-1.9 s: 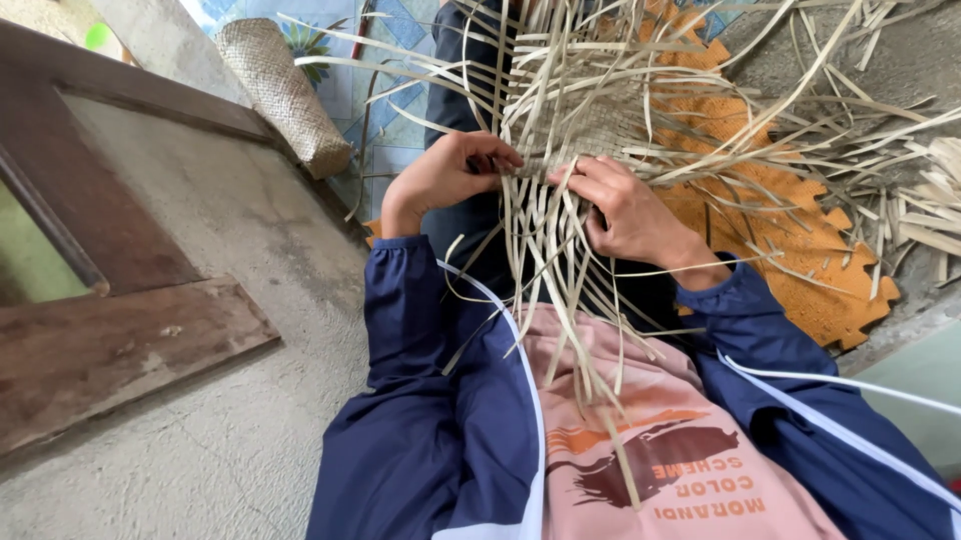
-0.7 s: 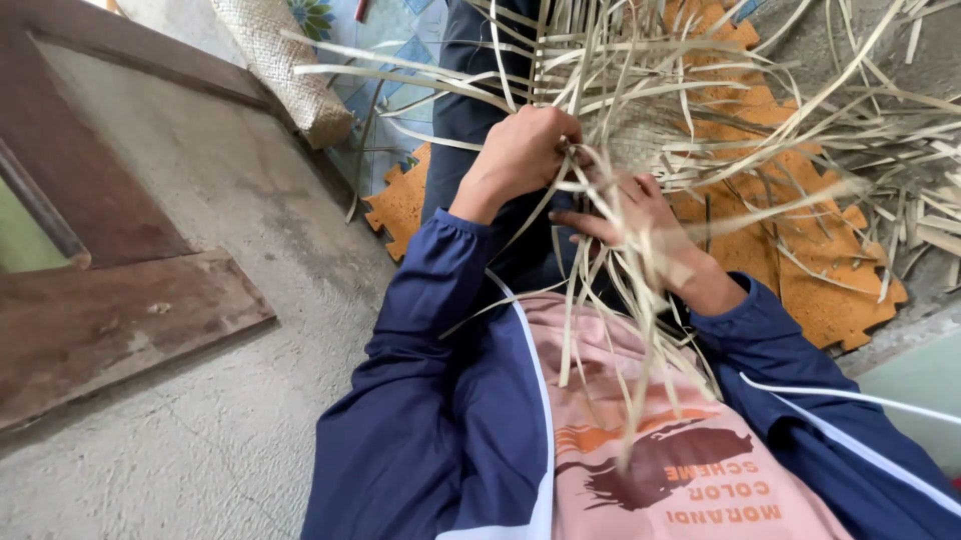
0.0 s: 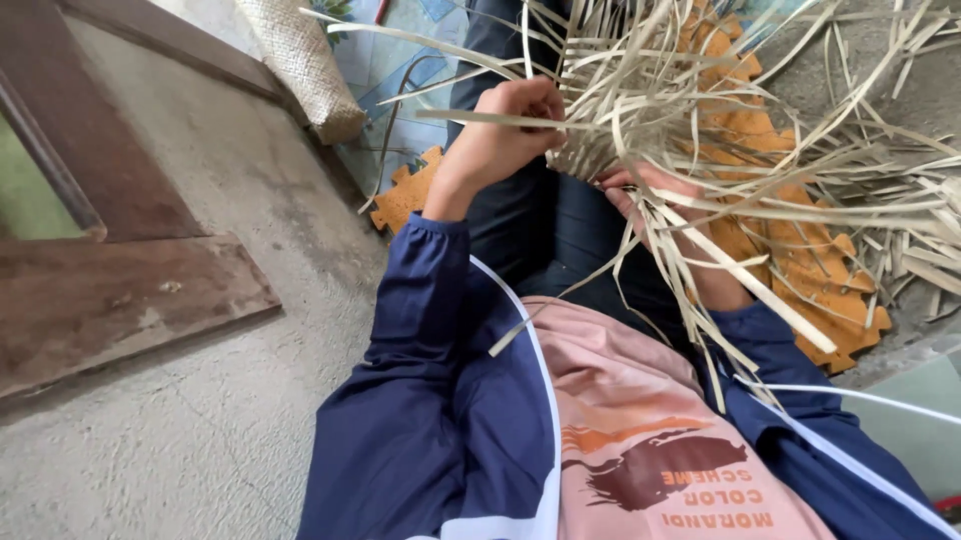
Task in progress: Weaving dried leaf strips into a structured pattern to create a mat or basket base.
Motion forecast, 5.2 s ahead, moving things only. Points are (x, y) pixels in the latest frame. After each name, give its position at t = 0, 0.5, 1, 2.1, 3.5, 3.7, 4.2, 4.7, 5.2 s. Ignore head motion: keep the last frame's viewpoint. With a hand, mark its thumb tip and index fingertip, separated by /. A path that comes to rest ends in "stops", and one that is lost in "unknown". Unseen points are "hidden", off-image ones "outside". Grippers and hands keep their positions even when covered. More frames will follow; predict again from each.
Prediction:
partly woven leaf-strip mat: (616, 117) (628, 108) (638, 101) (631, 110) (651, 119) (647, 119) stops
left hand: (556, 143)/(560, 125) (572, 156)/(567, 149) (581, 171)/(585, 152) (589, 203)/(593, 151) (592, 160)/(596, 145) (590, 145)/(594, 129) (585, 143)/(591, 132) (601, 149)/(607, 126) (593, 148)/(587, 145)
right hand: (610, 196)/(608, 191) (619, 178)/(612, 170) (616, 164)/(613, 156) (591, 200)/(590, 174) (680, 110)/(640, 121) (674, 111)/(635, 124) (661, 114)/(621, 126) (654, 132)/(624, 145) (654, 140)/(606, 174)

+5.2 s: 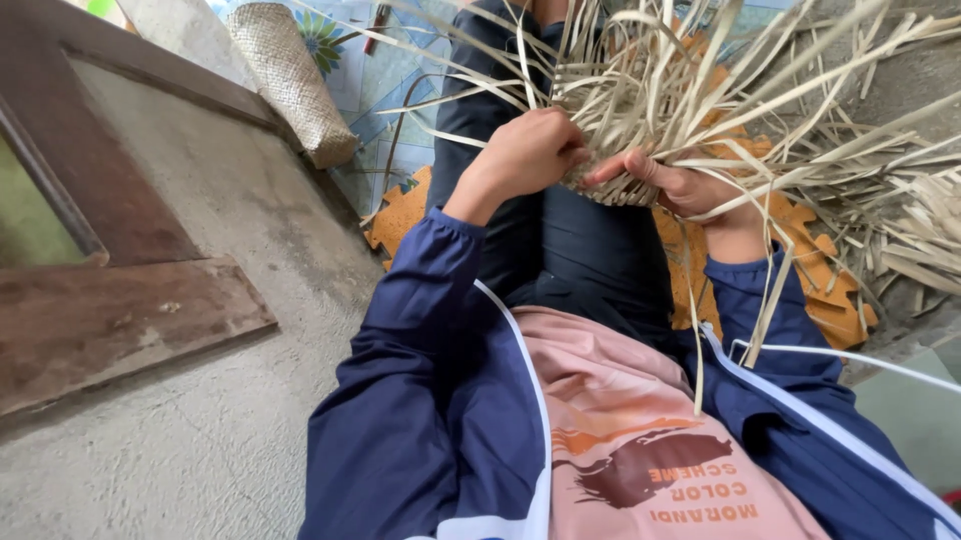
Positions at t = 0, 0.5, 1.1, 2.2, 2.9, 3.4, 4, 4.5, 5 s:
partly woven leaf-strip mat: (623, 127) (625, 127) (633, 122) (639, 118) (637, 116) (633, 110) (625, 108) stops
left hand: (578, 158)/(572, 156) (587, 136)/(583, 131) (629, 188)/(604, 151) (630, 176)/(610, 168) (642, 156)/(621, 153) (626, 171)/(626, 160) (631, 168)/(616, 154) (637, 156)/(618, 153) (633, 161)/(635, 140)
right hand: (633, 148)/(591, 182) (649, 131)/(607, 158) (643, 98)/(614, 110) (617, 188)/(627, 176) (608, 176)/(628, 172) (631, 177)/(639, 176) (623, 169)/(635, 170) (629, 175)/(639, 181) (635, 158)/(643, 157)

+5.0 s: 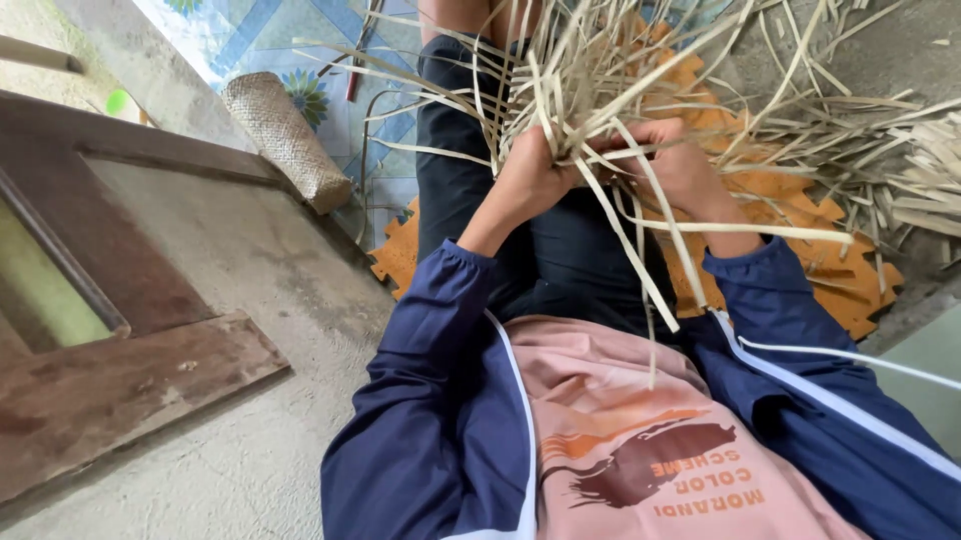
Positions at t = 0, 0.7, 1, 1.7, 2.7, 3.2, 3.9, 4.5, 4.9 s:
left hand: (597, 162)/(597, 142) (588, 179)/(585, 149) (592, 202)/(604, 158) (583, 232)/(583, 214) (540, 257)/(541, 243) (538, 250)/(542, 246) (598, 315)/(643, 319) (597, 200)/(600, 190) (596, 203)/(604, 197)
right hand: (600, 159)/(609, 157) (604, 178)/(603, 151) (591, 174)/(565, 91) (557, 153)/(556, 151) (736, 58)/(765, 46) (550, 206)/(531, 208) (568, 185)/(559, 181) (625, 213)/(619, 207) (625, 208)/(620, 205)

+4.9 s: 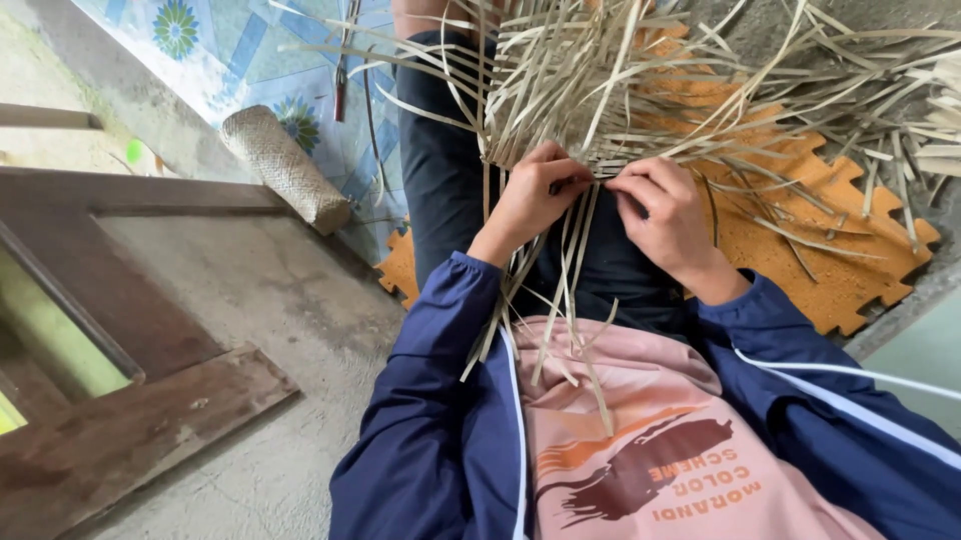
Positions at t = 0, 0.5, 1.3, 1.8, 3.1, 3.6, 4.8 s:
left hand: (583, 185)/(591, 177) (598, 184)/(584, 179) (583, 183)/(592, 169) (573, 186)/(586, 183) (584, 156)/(583, 156) (585, 151)/(581, 150) (509, 162)/(490, 143)
right hand: (614, 186)/(607, 184) (609, 168)/(619, 184) (624, 189)/(628, 189) (580, 193)/(583, 186) (583, 198)/(584, 185) (578, 201)/(583, 199) (530, 174)/(523, 165)

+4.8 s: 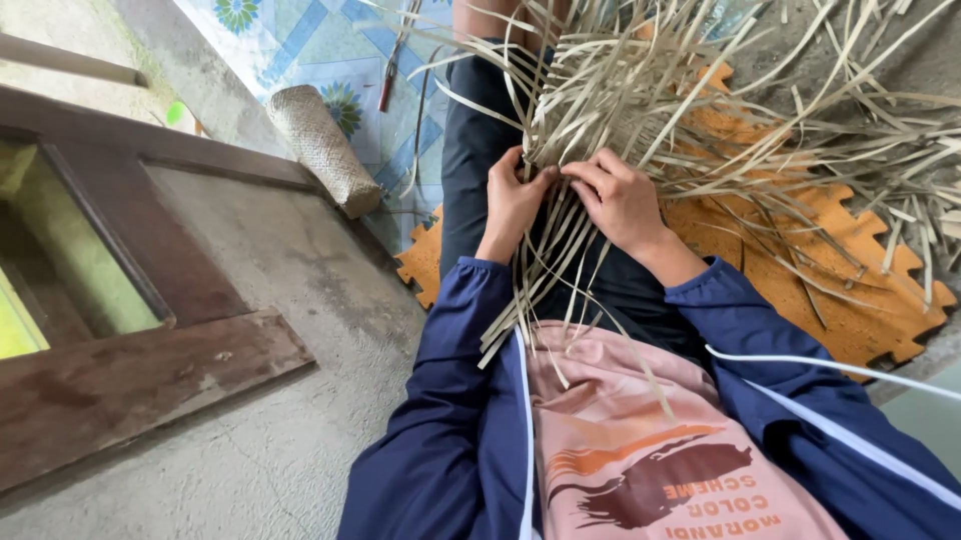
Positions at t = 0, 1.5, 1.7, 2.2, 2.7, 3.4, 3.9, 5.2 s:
left hand: (553, 169)/(536, 148) (533, 180)/(521, 160) (529, 179)/(528, 170) (525, 165)/(528, 171) (524, 157)/(524, 170) (558, 188)/(551, 188) (565, 199)/(564, 200) (555, 202)/(556, 203)
right hand: (573, 184)/(568, 174) (568, 188)/(570, 180) (571, 188)/(551, 171) (565, 188)/(536, 166) (582, 321)/(546, 286) (648, 197)/(638, 196) (631, 214)/(627, 210) (572, 190)/(591, 203)

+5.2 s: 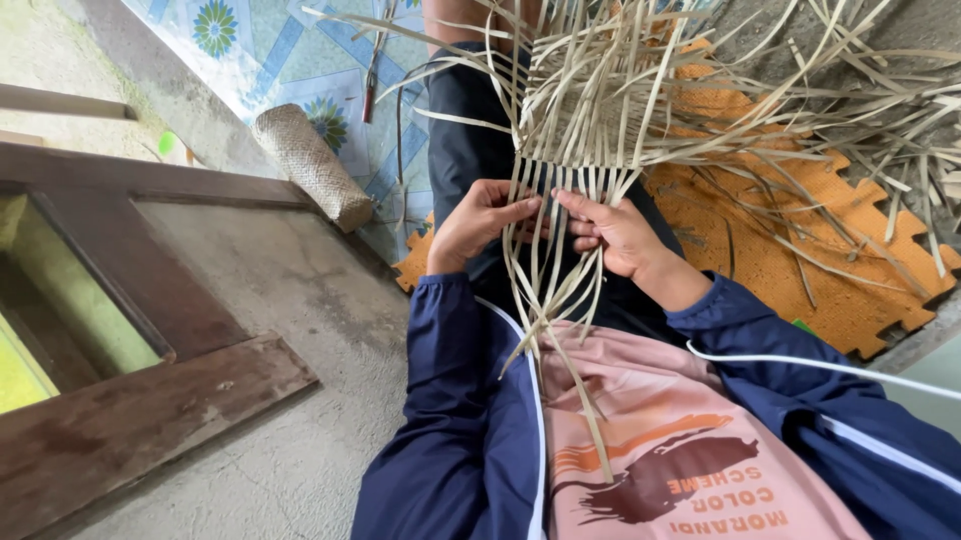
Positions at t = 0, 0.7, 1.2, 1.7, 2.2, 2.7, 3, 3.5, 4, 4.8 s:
left hand: (540, 204)/(541, 204) (526, 190)/(525, 197) (520, 177)/(523, 183) (548, 186)/(535, 202) (548, 193)/(536, 202) (543, 194)/(537, 193) (539, 173)/(540, 181) (551, 180)/(547, 203) (569, 202)/(561, 212) (538, 183)/(536, 183)
right hand: (555, 191)/(575, 203) (556, 209)/(567, 191) (620, 206)/(610, 203) (617, 185)/(607, 200) (598, 192)/(609, 202) (596, 202)/(601, 204) (618, 185)/(605, 186) (597, 181)/(595, 194) (582, 186)/(587, 197) (576, 196)/(585, 200)

